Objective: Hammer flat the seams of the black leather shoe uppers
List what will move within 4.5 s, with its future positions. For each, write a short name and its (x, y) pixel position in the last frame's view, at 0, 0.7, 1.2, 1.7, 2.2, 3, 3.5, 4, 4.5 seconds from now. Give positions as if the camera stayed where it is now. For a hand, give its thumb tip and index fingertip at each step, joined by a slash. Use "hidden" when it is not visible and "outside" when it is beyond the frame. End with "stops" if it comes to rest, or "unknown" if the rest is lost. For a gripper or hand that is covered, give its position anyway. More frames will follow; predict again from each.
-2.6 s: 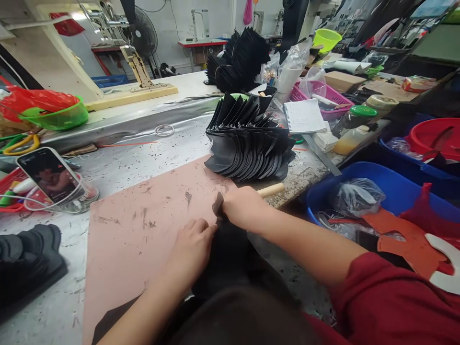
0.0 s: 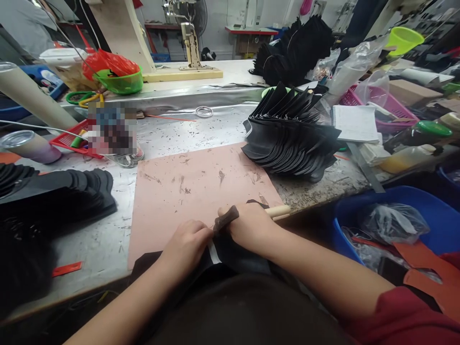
hammer with wooden handle: (244, 217) (246, 205) (244, 206) (240, 205) (227, 212) (209, 220) (199, 223) (184, 229) (168, 228)
black leather shoe upper: (219, 259) (214, 245) (210, 244) (206, 249) (195, 260) (187, 271) (182, 274) (179, 281) (180, 283)
left hand: (205, 234)/(212, 240) (205, 225)/(213, 227) (199, 228)/(209, 231) (192, 233)/(201, 236) (179, 237)/(190, 241) (159, 246)/(171, 251) (149, 251)/(162, 257) (132, 278)/(154, 267) (130, 281)/(152, 267)
right hand: (229, 219)/(227, 224) (232, 207)/(230, 209) (221, 209)/(220, 213) (219, 214)/(216, 219) (208, 223)/(207, 228) (192, 233)/(189, 237) (182, 237)/(180, 242) (171, 240)/(171, 245) (153, 241)/(156, 248)

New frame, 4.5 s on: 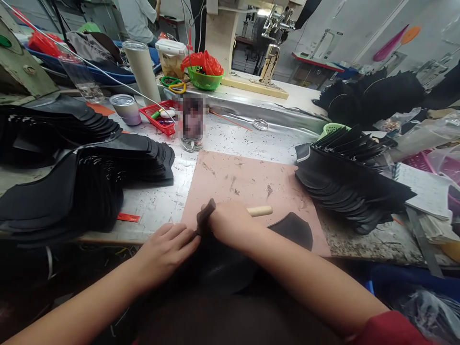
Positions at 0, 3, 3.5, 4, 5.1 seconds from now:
hammer with wooden handle: (226, 213) (312, 205) (317, 210) (349, 228) (331, 223)
black leather shoe upper: hidden (300, 145) (311, 126) (292, 246) (283, 245)
left hand: (185, 243)/(201, 240) (307, 124)/(302, 126) (300, 99)/(294, 103) (275, 237)/(278, 241) (284, 220)/(288, 220)
right hand: (213, 219)/(212, 225) (304, 199)/(301, 192) (306, 201)/(302, 197) (328, 217)/(322, 217) (317, 214)/(311, 213)

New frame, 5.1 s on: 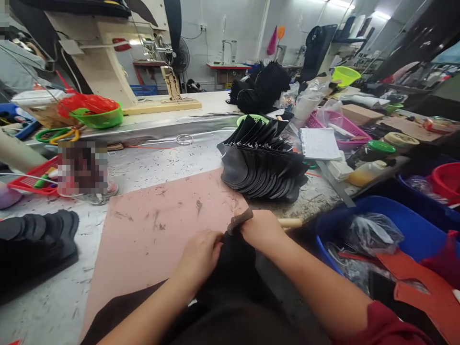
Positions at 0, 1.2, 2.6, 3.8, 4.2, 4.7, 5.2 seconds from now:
hammer with wooden handle: (257, 222) (257, 218) (235, 243) (221, 256) (216, 256) (220, 250) (203, 260)
black leather shoe upper: (223, 273) (224, 279) (205, 295) (191, 307) (189, 313) (184, 306) (171, 322)
left hand: (217, 243)/(223, 239) (216, 246)/(222, 246) (190, 270)/(200, 272) (175, 288)/(185, 286) (169, 292)/(183, 290) (172, 278)/(185, 280) (157, 284)/(169, 289)
right hand: (242, 221)/(241, 220) (241, 224)/(238, 226) (219, 248)/(216, 252) (204, 259)/(202, 258) (198, 267)/(198, 271) (199, 258)/(200, 262) (189, 270)/(187, 272)

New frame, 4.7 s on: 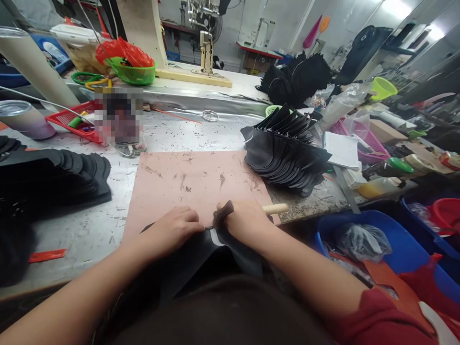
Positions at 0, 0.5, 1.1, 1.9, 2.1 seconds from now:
hammer with wooden handle: (243, 212) (227, 217) (218, 213) (199, 213) (195, 211)
black leather shoe upper: (205, 249) (193, 258) (185, 258) (176, 263) (176, 265)
left hand: (197, 226)/(206, 231) (183, 227)/(192, 234) (166, 229)/(177, 236) (152, 230)/(159, 238) (143, 239)/(158, 242)
right hand: (225, 214)/(222, 219) (214, 222)/(210, 224) (199, 223)/(196, 225) (181, 224)/(179, 228) (179, 223)/(177, 228)

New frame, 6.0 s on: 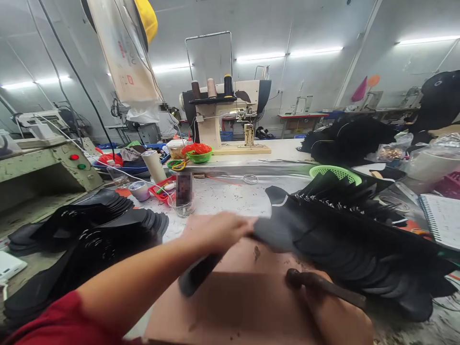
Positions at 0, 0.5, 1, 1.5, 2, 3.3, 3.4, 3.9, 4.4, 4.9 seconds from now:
hammer with wooden handle: (325, 287) (356, 302) (334, 296) (330, 290) (331, 288) (306, 307) (308, 306) (301, 311) (301, 303) (290, 306)
black leather shoe upper: (237, 240) outside outside outside outside outside outside outside outside outside
left hand: (251, 228)/(241, 238) (255, 319)/(267, 315) (277, 299)/(279, 296) (276, 297)/(283, 301) (274, 298)/(279, 303) (254, 314)/(257, 323) (251, 316)/(256, 324) (241, 322)/(248, 329) (245, 307)/(249, 316) (238, 308)/(242, 320)
right hand: (307, 282)/(304, 276) (331, 294)/(325, 289) (312, 289)/(307, 287) (305, 280)/(300, 281) (310, 282)/(306, 284) (288, 306)/(282, 309) (287, 307)/(281, 311) (276, 311)/(272, 313) (279, 302)/(273, 302) (268, 303)/(264, 306)

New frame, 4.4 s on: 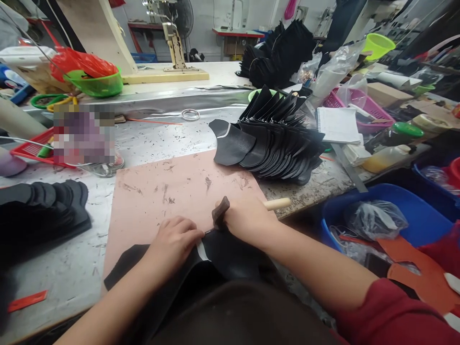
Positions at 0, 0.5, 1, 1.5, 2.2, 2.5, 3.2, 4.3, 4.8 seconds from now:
hammer with wooden handle: (241, 208) (233, 214) (228, 220) (215, 227) (198, 227) (187, 235) (176, 234) (172, 216) hidden
black leather shoe upper: (207, 259) (201, 258) (195, 263) (182, 273) (172, 283) (163, 290) (155, 295) (166, 284) outside
left hand: (197, 233)/(203, 237) (191, 237)/(197, 242) (183, 241)/(192, 245) (170, 247)/(181, 252) (153, 254)/(163, 259) (146, 256)/(154, 263) (127, 265)/(138, 271) (208, 307)/(200, 273) unknown
right hand: (224, 216)/(221, 218) (216, 220)/(214, 224) (210, 224)/(209, 229) (200, 230)/(199, 234) (181, 239)/(181, 243) (174, 243)/(172, 243) (159, 250)/(158, 252) (161, 226)/(159, 228) unknown

